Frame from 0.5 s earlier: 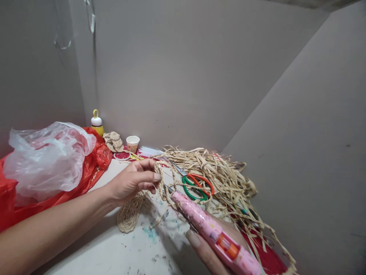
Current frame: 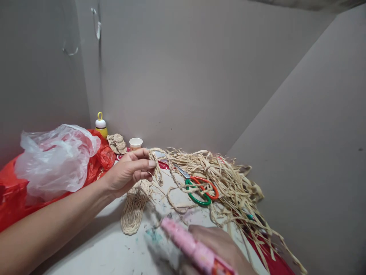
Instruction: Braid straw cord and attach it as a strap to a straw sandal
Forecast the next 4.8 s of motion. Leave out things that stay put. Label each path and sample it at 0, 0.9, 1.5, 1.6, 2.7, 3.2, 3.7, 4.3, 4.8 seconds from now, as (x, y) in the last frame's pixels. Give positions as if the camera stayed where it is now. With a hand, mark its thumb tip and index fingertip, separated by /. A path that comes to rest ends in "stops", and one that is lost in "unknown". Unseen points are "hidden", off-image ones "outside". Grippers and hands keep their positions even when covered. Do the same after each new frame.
pink hot glue gun: (197, 252) (154, 265) stops
braided straw cord strap: (156, 168) (171, 188) (171, 191) (171, 192) (175, 205) (173, 200) (172, 197) (172, 200) (173, 203)
left hand: (157, 165)/(156, 161) (173, 195)/(167, 188) (171, 190)/(166, 185) (173, 191)/(168, 187) (172, 194)/(169, 195) (169, 189)/(167, 190) (172, 185)/(168, 189) (166, 192)/(164, 191) (166, 193)/(163, 191)
right hand: (183, 267)/(180, 259) (190, 180)/(184, 180) (175, 187)/(179, 199) (173, 187)/(179, 196) (172, 203)/(172, 204) (174, 206)/(170, 197) (176, 201)/(170, 196) (180, 204)/(174, 203) (177, 220)/(175, 198)

